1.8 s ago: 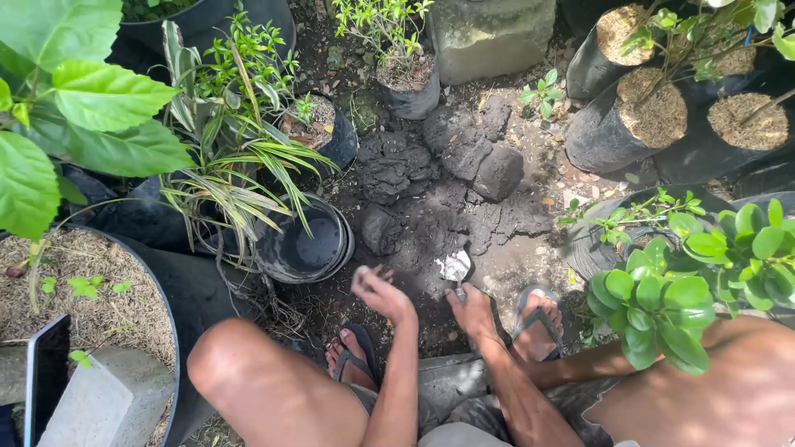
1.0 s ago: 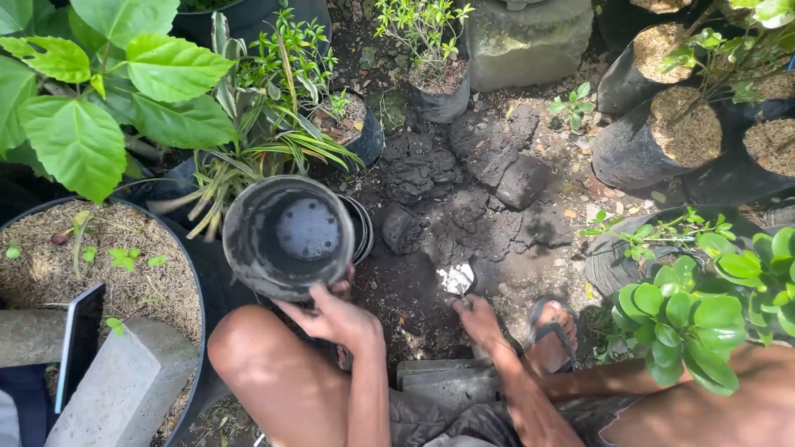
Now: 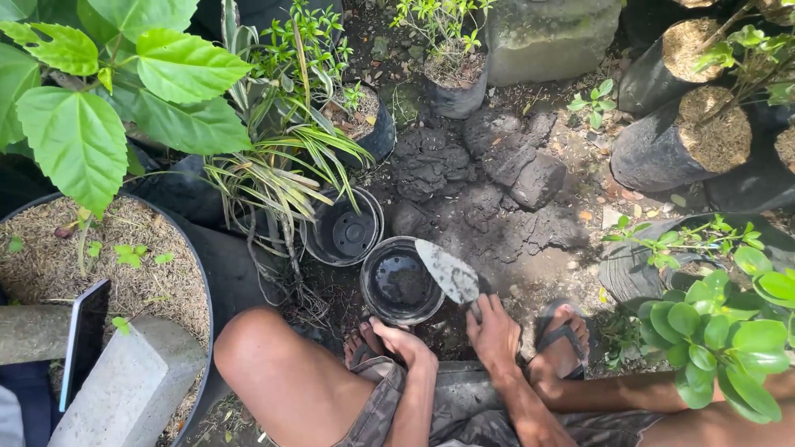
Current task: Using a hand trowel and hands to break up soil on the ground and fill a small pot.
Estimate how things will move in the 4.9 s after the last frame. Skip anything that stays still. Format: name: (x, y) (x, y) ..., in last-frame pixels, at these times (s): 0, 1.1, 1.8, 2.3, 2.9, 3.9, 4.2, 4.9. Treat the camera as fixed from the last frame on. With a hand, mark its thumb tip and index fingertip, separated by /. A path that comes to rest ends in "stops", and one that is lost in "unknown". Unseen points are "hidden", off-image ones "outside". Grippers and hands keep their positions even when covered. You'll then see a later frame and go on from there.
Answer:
metal hand trowel: (452, 276) (506, 252) (533, 247) (532, 244) (511, 240) (539, 236) (542, 229) (530, 246)
small black plastic pot: (402, 281) (386, 295) (367, 281) stops
left hand: (374, 320)/(381, 322) (424, 316)/(424, 303) (480, 239)/(465, 231) (491, 231)/(481, 224) (412, 277)/(391, 256) (478, 258)/(473, 237) (475, 254)/(473, 238) (470, 261)/(470, 249)
right hand: (470, 312)/(477, 317) (483, 289)/(492, 302) (501, 274)/(504, 283) (501, 274)/(504, 280) (491, 272)/(497, 278) (517, 256)/(522, 270) (513, 247)/(520, 260) (510, 253)/(515, 268)

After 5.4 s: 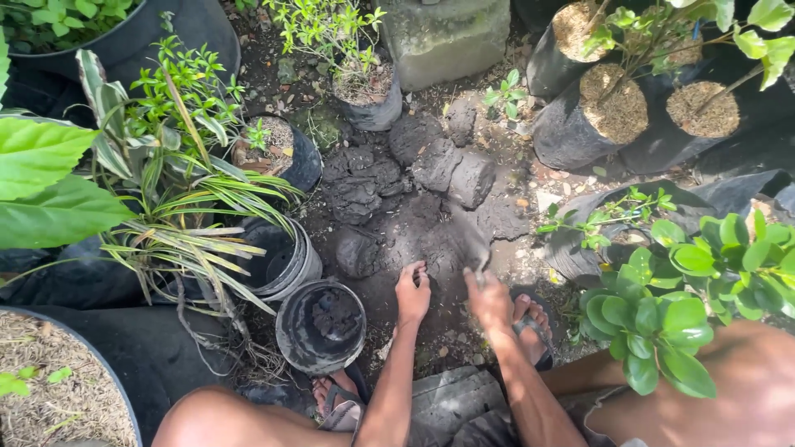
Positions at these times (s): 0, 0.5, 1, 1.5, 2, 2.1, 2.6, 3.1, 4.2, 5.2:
metal hand trowel: (472, 246) (472, 249) (461, 261) (463, 244) (450, 261) (469, 238) (447, 255) (463, 251) (463, 247) (456, 234)
left hand: (423, 275)/(423, 263) (423, 279)/(420, 265) (422, 282)/(425, 277) (412, 270)/(402, 253) (417, 265)/(409, 246) (425, 269)/(423, 251) (413, 270)/(406, 257) (408, 255)/(398, 242) (413, 255)/(401, 244) (398, 274)/(400, 257)
right hand: (461, 273)/(474, 285) (458, 279)/(468, 285) (456, 295)/(468, 300) (451, 286)/(461, 285) (447, 296)/(461, 292) (452, 278)/(461, 284) (442, 292)/(456, 290) (455, 285)/(463, 293) (449, 286)/(458, 286) (435, 275)/(445, 286)

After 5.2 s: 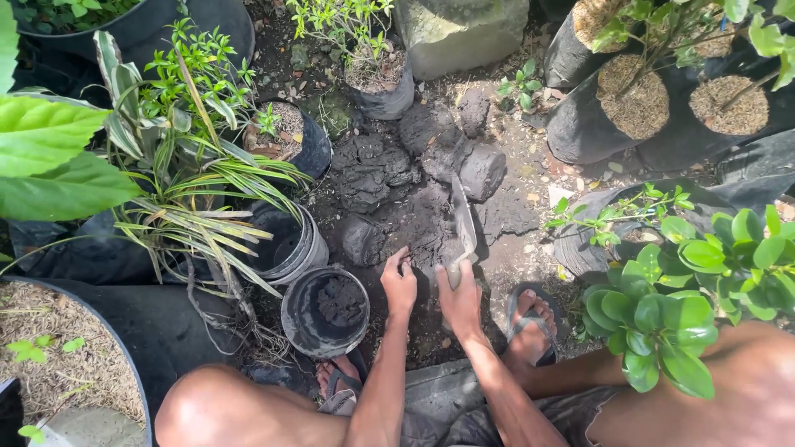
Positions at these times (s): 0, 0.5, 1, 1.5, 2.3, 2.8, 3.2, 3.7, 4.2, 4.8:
metal hand trowel: (462, 227) (437, 245) (430, 266) (451, 244) (434, 266) (459, 235) (455, 254) (442, 245) (436, 263) (436, 260)
right hand: (439, 267)/(449, 279) (421, 282)/(430, 291) (414, 295)/(428, 298) (428, 278)/(436, 287) (423, 305)/(437, 310) (431, 271)/(445, 275) (426, 295)/(443, 299) (427, 289)/(442, 292) (424, 301)/(445, 301) (418, 302)/(440, 301)

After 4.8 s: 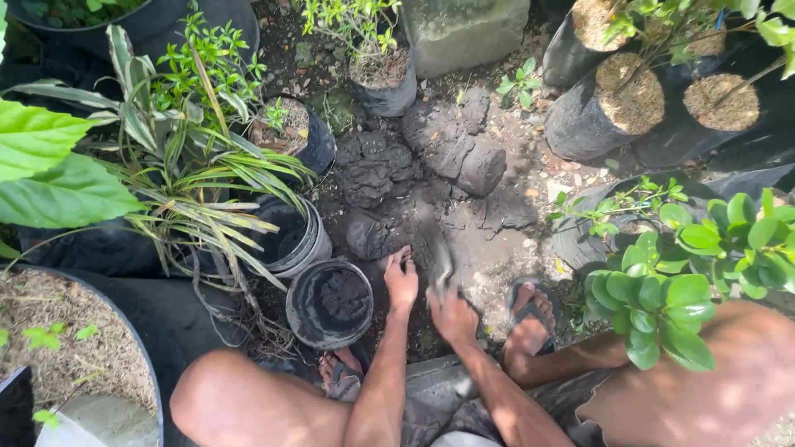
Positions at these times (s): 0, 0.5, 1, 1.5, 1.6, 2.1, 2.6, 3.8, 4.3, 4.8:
metal hand trowel: (437, 252) (452, 233) (436, 257) (456, 240) (435, 259) (453, 241) (439, 260) (441, 256) (439, 253) (499, 223)
left hand: (408, 262)/(407, 248) (409, 260)/(407, 246) (408, 260)/(407, 247) (409, 264)/(409, 249) (409, 261)/(408, 247) (410, 262)/(409, 248) (409, 262)/(407, 248) (416, 266)/(414, 247) (418, 257)/(409, 237) (453, 218)/(438, 215)
right hand: (420, 293)/(441, 293) (434, 276)/(449, 281) (430, 295)/(447, 303) (433, 280)/(452, 281) (425, 302)/(443, 307) (432, 282)/(447, 288) (434, 294)/(453, 298) (438, 295)/(457, 298) (437, 298)/(454, 304) (475, 262)/(472, 275)

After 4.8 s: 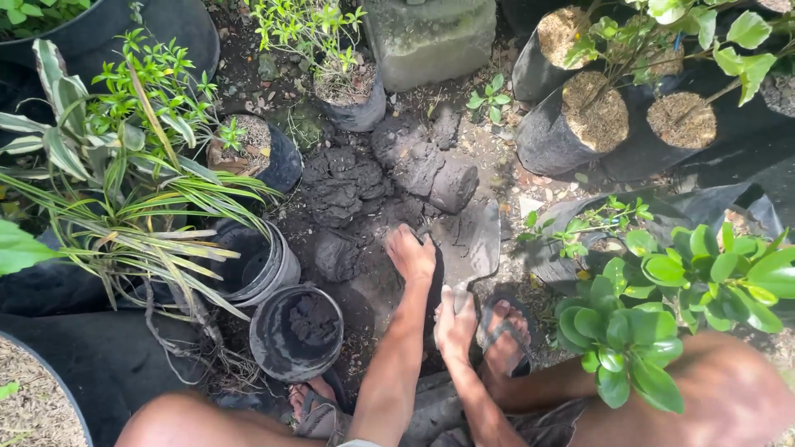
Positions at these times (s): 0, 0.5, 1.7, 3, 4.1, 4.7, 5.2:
metal hand trowel: (472, 246) (461, 261) (419, 254) (423, 277) (444, 262) (414, 277) (403, 315)
rounded clump of dark soil: (335, 255) (335, 255) (335, 255) (335, 255) (331, 245) (355, 275) (394, 327)
left hand: (427, 238)/(412, 235) (411, 288)/(403, 270) (391, 284)/(387, 281) (399, 271)/(382, 251) (351, 244)/(316, 237) (355, 270)/(319, 272) (407, 319)/(381, 309)
right hand: (448, 287)/(447, 300) (432, 304)/(439, 304) (412, 290)/(413, 305) (419, 312)/(423, 322) (435, 296)/(433, 308) (426, 318)/(439, 310) (480, 365)/(445, 308)

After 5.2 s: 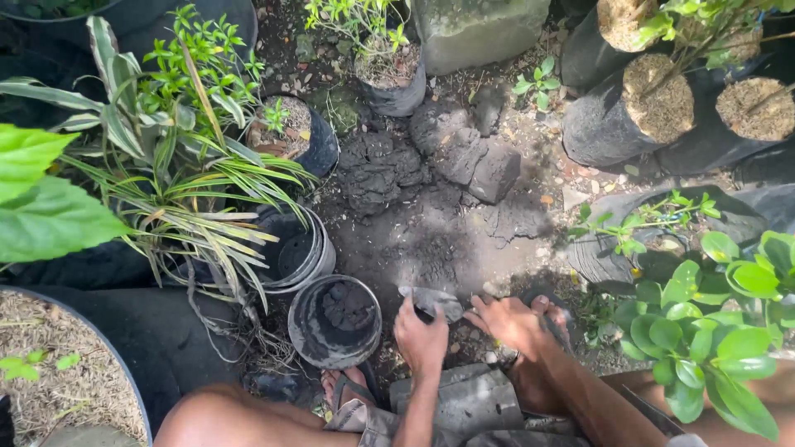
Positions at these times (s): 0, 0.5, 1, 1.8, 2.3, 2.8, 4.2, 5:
metal hand trowel: (436, 304) (432, 288) (437, 276) (499, 227) (458, 251) (464, 232) (452, 261) (454, 241)
rounded clump of dark soil: (424, 315) (401, 289) (397, 264) (422, 322) (431, 306) (432, 276) (429, 261) (431, 258)
left hand: (438, 308)/(411, 296) (407, 283)/(398, 281) (407, 261)/(395, 262) (462, 343)/(429, 304) (436, 325)/(414, 296) (447, 296)/(405, 266) (420, 257)/(413, 238) (428, 253)/(417, 232)
right hand: (516, 360)/(480, 299) (462, 300)/(478, 297) (461, 287)/(478, 289) (520, 273)/(503, 261) (466, 279)/(473, 291) (460, 281)/(470, 283) (462, 301)/(475, 298) (458, 293)/(476, 290)

